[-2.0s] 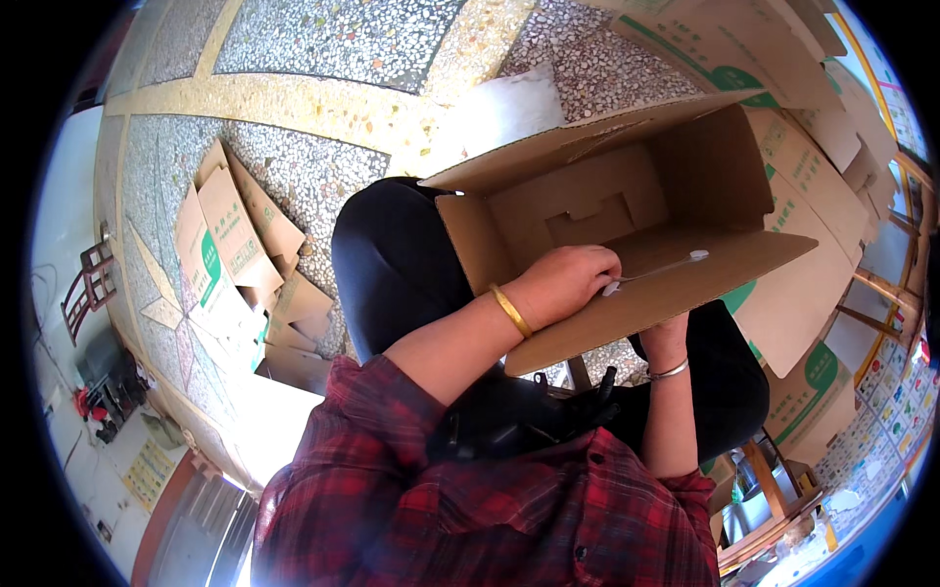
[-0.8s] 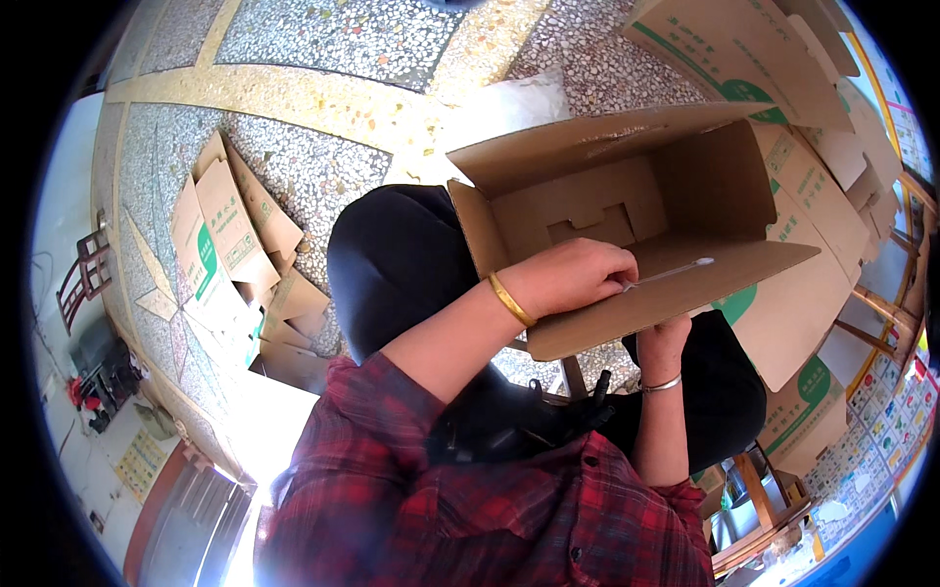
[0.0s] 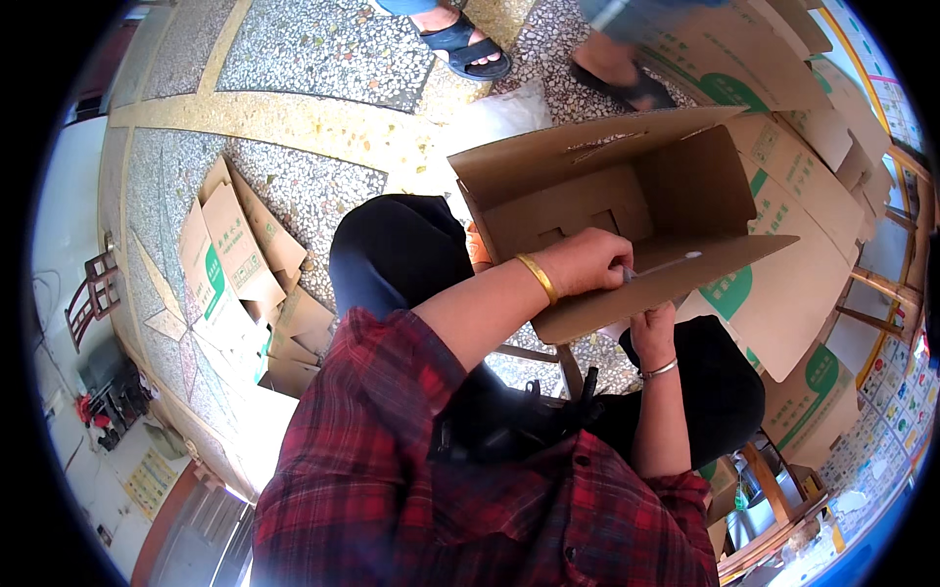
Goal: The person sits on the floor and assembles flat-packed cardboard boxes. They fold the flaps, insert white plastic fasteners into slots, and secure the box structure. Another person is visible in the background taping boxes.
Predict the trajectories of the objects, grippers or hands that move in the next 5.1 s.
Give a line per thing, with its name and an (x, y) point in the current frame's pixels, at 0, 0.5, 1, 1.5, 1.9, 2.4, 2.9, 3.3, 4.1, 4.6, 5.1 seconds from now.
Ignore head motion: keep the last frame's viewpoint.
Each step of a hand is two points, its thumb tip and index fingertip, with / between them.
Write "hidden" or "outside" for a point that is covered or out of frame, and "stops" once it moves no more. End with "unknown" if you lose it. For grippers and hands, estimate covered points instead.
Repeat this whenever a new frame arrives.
open cardboard box with green print: (617, 217) (615, 217) (616, 218) (609, 222) (609, 242) (619, 298) (623, 305) (621, 306) (624, 309) (618, 308) (617, 302)
white plastic box handle with fastener: (661, 266) (660, 270) (658, 267) (652, 274) (654, 289) (615, 341) (612, 341) stops
left hand: (617, 276)/(624, 267) (619, 281)/(624, 276) (623, 259)/(622, 257) (605, 283)/(609, 278) (613, 301)/(610, 292) (609, 333)/(607, 324) (605, 326)/(605, 322) (607, 328)/(603, 328) (601, 327)/(608, 320) (599, 335)/(601, 329) (599, 330)/(595, 323)
right hand: (628, 299)/(624, 288) (631, 300)/(628, 289) (630, 300)/(630, 293) (617, 296)/(623, 288) (616, 320)/(619, 309) (622, 343)/(633, 339) (615, 342)/(627, 339) (616, 337)/(624, 342) (615, 344)/(620, 350) (619, 349)/(620, 352) (616, 334)/(619, 329)

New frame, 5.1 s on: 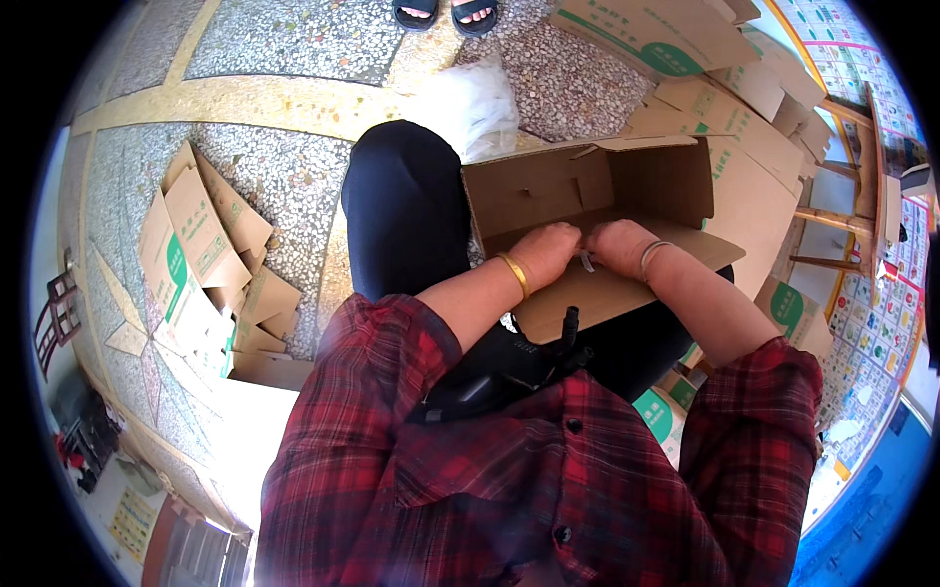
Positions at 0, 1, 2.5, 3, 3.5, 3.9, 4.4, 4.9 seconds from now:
open cardboard box with green print: (590, 225) (594, 230) (592, 230) (593, 231) (593, 233) (591, 229) (601, 204) (616, 199)
left hand: (578, 250)/(572, 246) (595, 259)/(579, 270) (588, 272)/(578, 272) (576, 272)/(572, 269) (573, 274)/(562, 273) (576, 272)/(564, 275) (580, 266)/(569, 267) (619, 259)/(603, 260)
right hand: (593, 255)/(594, 253) (603, 268)/(597, 262) (599, 275)/(596, 278) (606, 270)/(596, 263) (606, 272)/(604, 272) (598, 270)/(597, 266) (607, 249)/(605, 242) (660, 286)/(667, 262)

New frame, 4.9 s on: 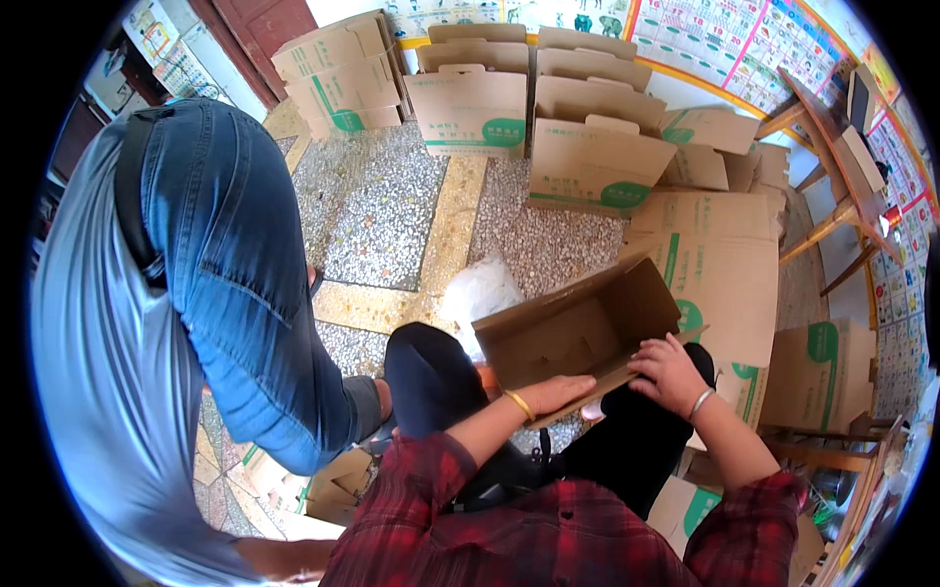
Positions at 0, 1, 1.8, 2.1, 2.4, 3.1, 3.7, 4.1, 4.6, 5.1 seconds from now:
open cardboard box with green print: (580, 338) (576, 326) (589, 376) (592, 374) (593, 368) (591, 346) (574, 344) (578, 340) (553, 318) (522, 247)
white plastic box handle with fastener: hidden hidden (616, 400) (621, 399) (625, 393) hidden hidden hidden hidden (569, 266)
left hand: (596, 381)/(595, 388) (572, 396)/(569, 386) (582, 461)/(584, 413) (592, 459)/(596, 414) (585, 446)/(598, 418) (582, 399)/(578, 394) (589, 400)/(580, 394) (588, 402)/(579, 396) (561, 367)/(558, 365) (498, 277)/(494, 268)
right hand: (634, 389)/(634, 369) (591, 399)/(594, 381) (604, 418)/(600, 411) (604, 421)/(599, 418) (606, 426)/(604, 422) (606, 419)/(608, 405) (617, 398)/(612, 380) (621, 394)/(617, 377) (632, 386)/(631, 367) (626, 387)/(624, 368)

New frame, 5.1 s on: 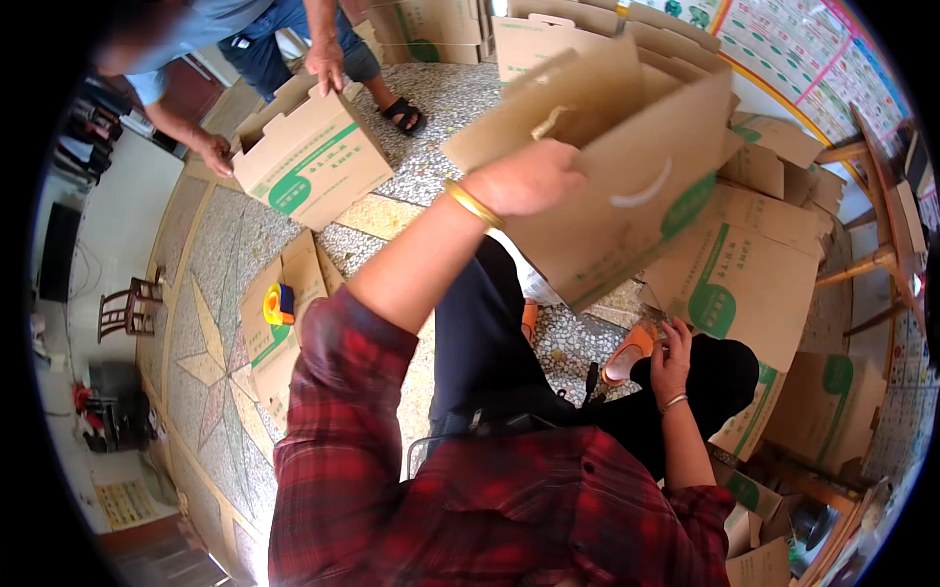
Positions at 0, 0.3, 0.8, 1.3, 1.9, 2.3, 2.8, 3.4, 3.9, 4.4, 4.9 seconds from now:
open cardboard box with green print: (602, 169) (538, 101) (447, 92) (448, 130) (458, 124) (469, 140) (458, 126) (435, 122) (438, 131) stops
white plastic box handle with fastener: (646, 189) (584, 102) (494, 103) (490, 143) (483, 137) (478, 133) (473, 128) (433, 108) (450, 123) (465, 134) (465, 134)
left hand: (580, 181)/(576, 177) (511, 103)/(510, 103) (453, 112)/(448, 109) (454, 156)/(446, 149) (499, 156)/(503, 129) (529, 203)/(536, 195) (466, 169)/(461, 146) (443, 159)/(433, 144) (443, 170)/(438, 158) (519, 202)/(516, 193) (515, 238)/(507, 241)
right hand: (660, 344)/(663, 324) (659, 344)/(662, 325) (650, 345)/(652, 327) (632, 338)/(633, 324) (626, 339)/(626, 325) (627, 338)/(626, 325) (620, 326)/(617, 315) (617, 328)/(613, 318) stops

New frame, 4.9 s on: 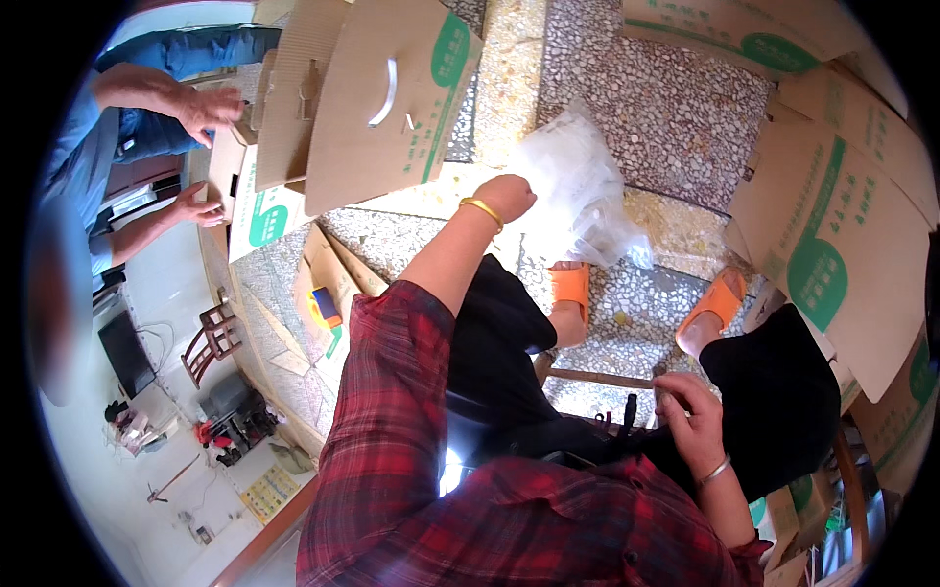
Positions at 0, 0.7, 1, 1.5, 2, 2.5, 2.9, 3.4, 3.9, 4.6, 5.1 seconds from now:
white plastic handle strip: hidden hidden hidden hidden (560, 205) (577, 181) (656, 373) (632, 462) (793, 253) (781, 182) (768, 184)
white plastic handle strip: hidden hidden hidden hidden hidden (547, 195) (602, 385) (569, 470) (573, 219) hidden hidden
left hand: (531, 199)/(522, 200) (580, 255)/(574, 240) (577, 214)/(576, 206) (576, 207)/(567, 202) (568, 197)/(568, 196) (570, 176)/(582, 176) (650, 380)/(675, 370) (603, 491)/(654, 461) (578, 239)/(581, 237) (558, 199)/(550, 179) (541, 177)/(528, 157)
right hand: (665, 398)/(660, 384) (670, 403)/(667, 387) (673, 400)/(666, 385) (673, 399)/(668, 383) (668, 403)/(663, 386) (665, 405)/(662, 393) (682, 442)/(688, 397) (651, 493)/(638, 474) (789, 345)/(774, 334) (802, 293)/(788, 284) (790, 291)/(777, 282)

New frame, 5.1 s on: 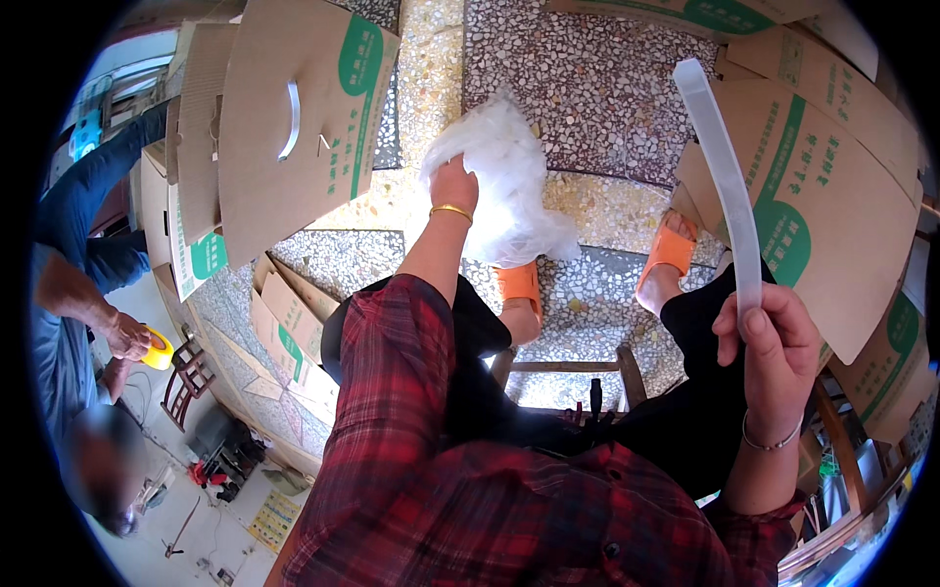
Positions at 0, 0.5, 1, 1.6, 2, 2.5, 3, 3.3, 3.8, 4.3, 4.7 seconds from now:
white plastic handle strip: (727, 188) (729, 203) (731, 220) (760, 297) (697, 411) (591, 429) (547, 436) (520, 439) (513, 421) (488, 306) (480, 295)
white slotted plastic fastener strip: hidden hidden hidden (439, 198) (521, 435) (542, 476) (523, 450) (511, 433) (532, 434) (492, 323) (484, 306)
left hand: (474, 174)/(459, 155) (470, 164)/(462, 159) (464, 176)/(462, 177) (413, 201)/(426, 198) (421, 421)/(451, 408) (507, 462)/(513, 443) (486, 441)/(494, 428) (498, 448)/(517, 431) (539, 429)/(568, 403) (503, 328)/(525, 310) (494, 317)/(514, 302)

